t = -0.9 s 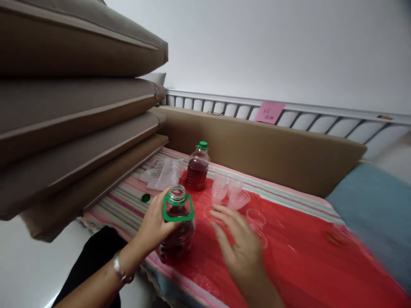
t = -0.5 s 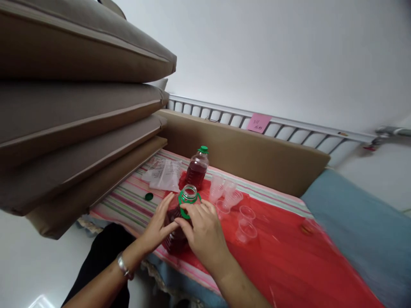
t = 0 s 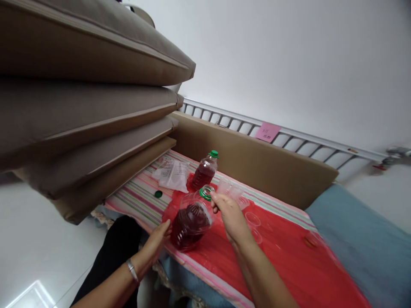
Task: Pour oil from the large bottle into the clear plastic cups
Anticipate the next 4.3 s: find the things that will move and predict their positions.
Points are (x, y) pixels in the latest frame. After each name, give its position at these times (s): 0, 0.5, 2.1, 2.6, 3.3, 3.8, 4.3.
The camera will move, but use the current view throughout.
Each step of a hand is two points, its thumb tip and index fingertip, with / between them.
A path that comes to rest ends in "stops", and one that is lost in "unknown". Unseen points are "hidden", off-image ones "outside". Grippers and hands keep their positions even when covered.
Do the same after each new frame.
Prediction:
large uncapped oil bottle with green handle: (191, 222) (197, 225) (206, 213) (189, 213) stops
left hand: (170, 220)/(173, 223) (175, 224)/(184, 231) unknown
right hand: (212, 190)/(213, 206) (237, 180)/(235, 199) (226, 212)/(220, 218) (223, 211)/(218, 218) stops

